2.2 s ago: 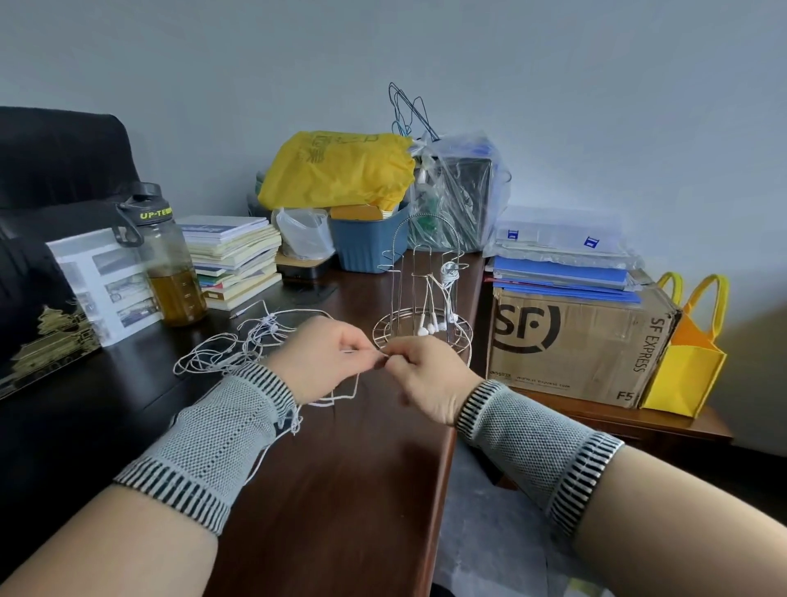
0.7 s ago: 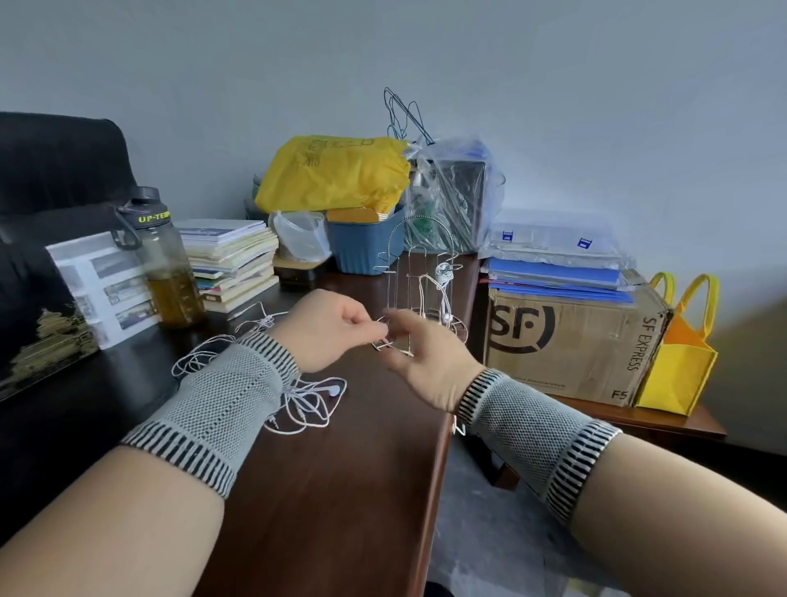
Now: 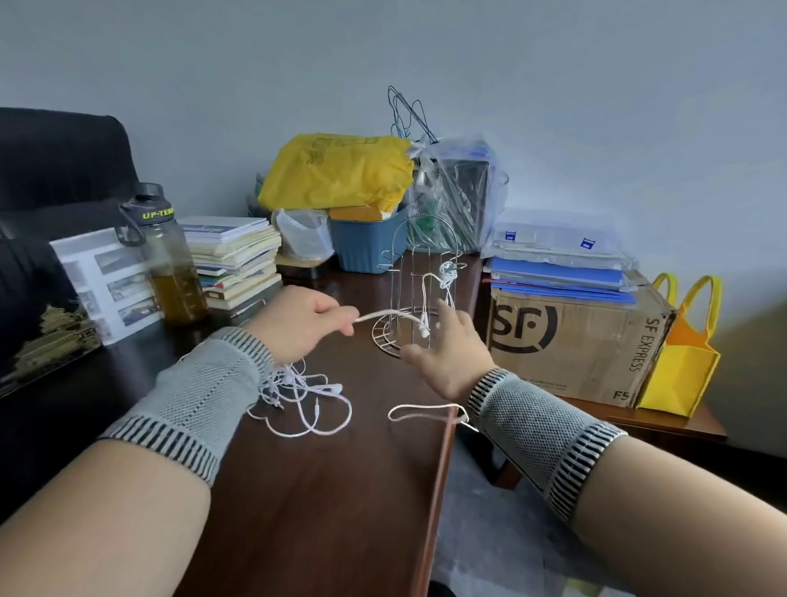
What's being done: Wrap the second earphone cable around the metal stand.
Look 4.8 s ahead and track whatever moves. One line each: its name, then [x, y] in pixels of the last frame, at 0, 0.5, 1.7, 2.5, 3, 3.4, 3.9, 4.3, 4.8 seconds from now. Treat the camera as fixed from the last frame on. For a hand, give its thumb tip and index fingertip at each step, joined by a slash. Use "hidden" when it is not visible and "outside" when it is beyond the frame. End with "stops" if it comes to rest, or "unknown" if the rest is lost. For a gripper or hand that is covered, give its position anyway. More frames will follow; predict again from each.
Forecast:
white wired earphones: [393, 313] [370, 287] [471, 290] [462, 352] [447, 304] [428, 319] [442, 297] [445, 288] [454, 297]
left hand: [358, 305]/[353, 334] [288, 233]/[298, 274] [385, 307]/[387, 317] [427, 279]/[432, 288] [427, 283]/[427, 289] [430, 289]/[436, 290] [428, 303]/[432, 302] [418, 288]/[408, 278] [431, 295]/[434, 293]
right hand: [404, 345]/[431, 307] [435, 295]/[417, 336] [490, 299]/[487, 340] [476, 386]/[498, 397] [439, 328]/[447, 311] [425, 336]/[428, 361] [468, 299]/[457, 315] [472, 288]/[465, 306] [478, 301]/[471, 319]

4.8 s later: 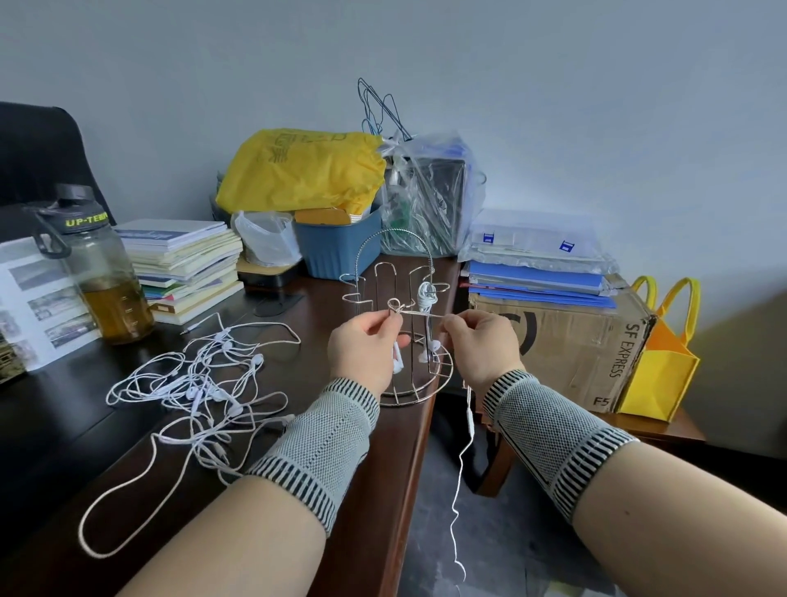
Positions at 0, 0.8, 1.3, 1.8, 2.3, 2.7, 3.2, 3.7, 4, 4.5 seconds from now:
white wired earphones: [421, 314] [420, 325] [418, 312] [430, 405] [419, 314] [421, 312] [417, 315] [457, 392] [460, 424] [419, 320]
left hand: [396, 313]/[398, 311] [402, 323]/[401, 300] [400, 324]/[401, 311] [394, 351]/[408, 348] [407, 334]/[408, 326] [417, 316]/[419, 333] [405, 317]/[412, 334] [407, 324]/[416, 340] [384, 344]/[390, 339] [410, 329]/[417, 335]
right hand: [447, 318]/[441, 338] [444, 317]/[445, 338] [460, 293]/[462, 313] [387, 316]/[388, 325] [441, 312]/[444, 334] [438, 306]/[450, 333] [464, 293]/[474, 312] [383, 300]/[403, 312] [387, 324]/[390, 324] [463, 344]/[444, 351]

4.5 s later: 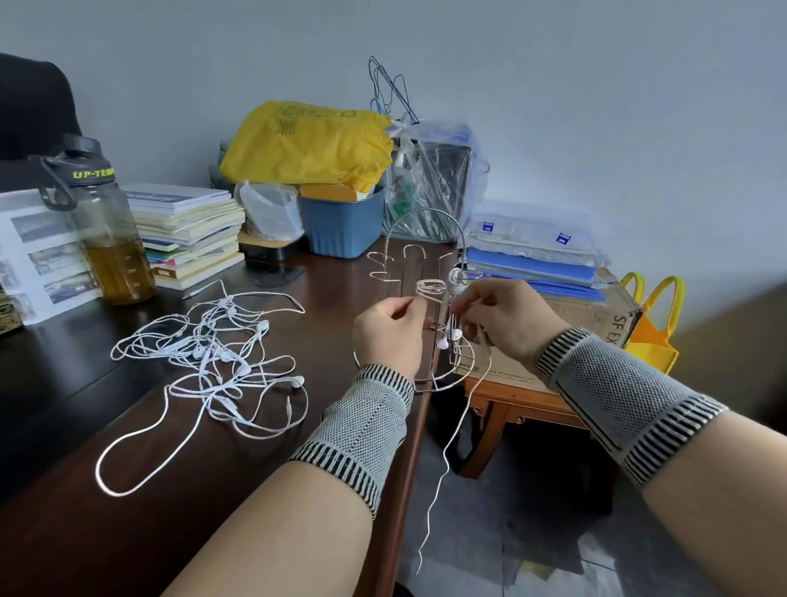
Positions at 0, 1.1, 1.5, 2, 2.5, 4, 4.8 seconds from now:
left hand: [422, 298]/[429, 303] [403, 291]/[427, 316] [413, 292]/[425, 313] [413, 303]/[426, 311] [409, 307]/[419, 303] [432, 302]/[430, 303] [432, 296]/[430, 302]
right hand: [472, 314]/[455, 319] [449, 261]/[448, 270] [443, 267]/[450, 269] [423, 322]/[434, 330] [433, 353]/[430, 355] [488, 326]/[493, 340] [403, 270]/[414, 263]

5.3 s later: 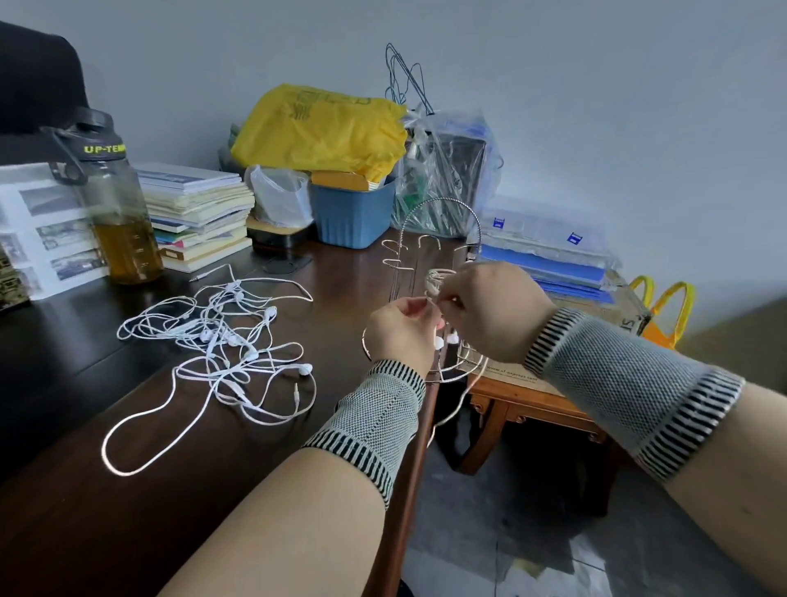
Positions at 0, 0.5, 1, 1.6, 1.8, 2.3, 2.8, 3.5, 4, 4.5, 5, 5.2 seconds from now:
white wired earphones: [438, 282] [447, 281] [446, 283] [452, 353] [434, 283] [444, 281] [441, 281] [469, 356] [425, 282] [416, 287] [427, 287] [425, 288]
left hand: [433, 303]/[437, 313] [448, 295]/[447, 306] [446, 292]/[445, 310] [442, 307]/[443, 317] [438, 294]/[436, 312] [445, 291]/[441, 306] [441, 290]/[439, 309] [430, 300]/[436, 312] [423, 293]/[424, 317] [390, 302]/[400, 324] [432, 303]/[429, 324] [412, 238]/[412, 268]
right hand: [441, 291]/[443, 306] [497, 303]/[506, 323] [476, 244]/[484, 262] [412, 279]/[422, 276] [438, 288]/[444, 296] [474, 292]/[482, 311] [503, 264]/[511, 284] [411, 266]/[418, 276] [449, 294]/[442, 294] [443, 320]/[431, 313] [440, 305]/[442, 311] [439, 296]/[442, 305]

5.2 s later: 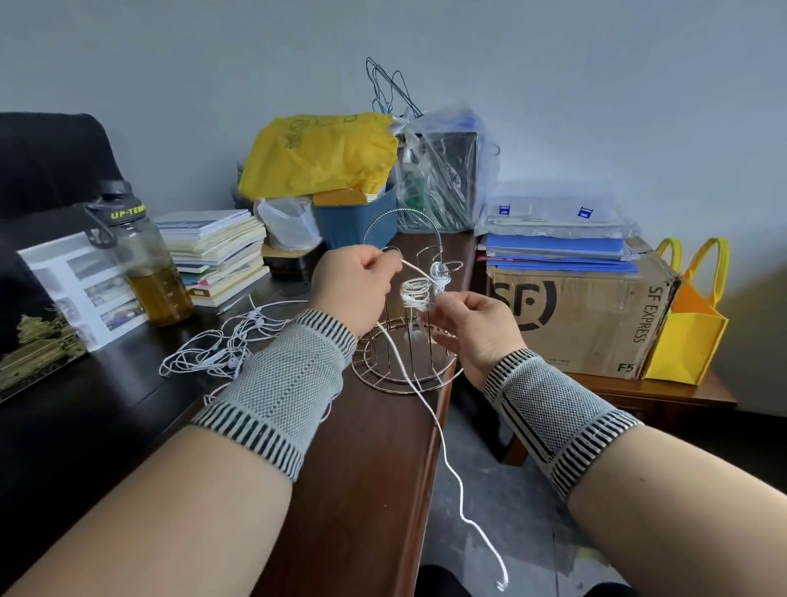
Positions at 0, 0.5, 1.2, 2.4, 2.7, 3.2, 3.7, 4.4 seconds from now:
left hand: [394, 249]/[399, 276] [378, 265]/[372, 290] [388, 356]/[374, 363] [387, 346]/[402, 343] [394, 347]/[408, 332] [397, 311]/[404, 323] [404, 340]/[417, 333] [400, 274]/[415, 294]
right hand: [432, 297]/[435, 306] [433, 284]/[440, 297] [417, 309]/[429, 305] [429, 290]/[425, 279] [423, 294]/[418, 277] [415, 305]/[423, 290] [424, 330]/[406, 316] [433, 284]/[425, 309]

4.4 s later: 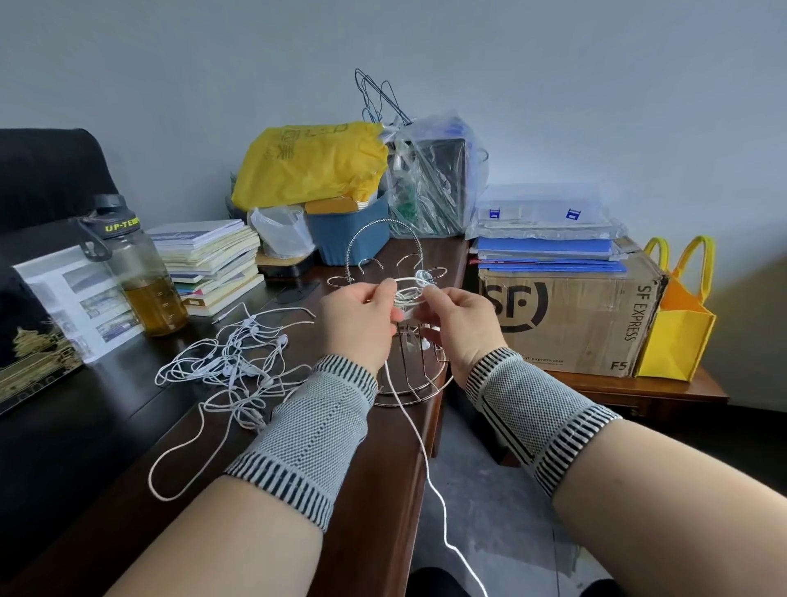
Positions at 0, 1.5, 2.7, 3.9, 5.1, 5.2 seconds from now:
left hand: [387, 279]/[402, 298] [375, 339]/[389, 342] [393, 332]/[386, 361] [383, 282]/[396, 300] [403, 329]/[404, 357] [400, 331]/[403, 361]
right hand: [421, 288]/[413, 313] [392, 326]/[392, 320] [421, 298]/[426, 308] [429, 297]/[424, 310] [426, 316]/[420, 309] [423, 311]/[422, 305]

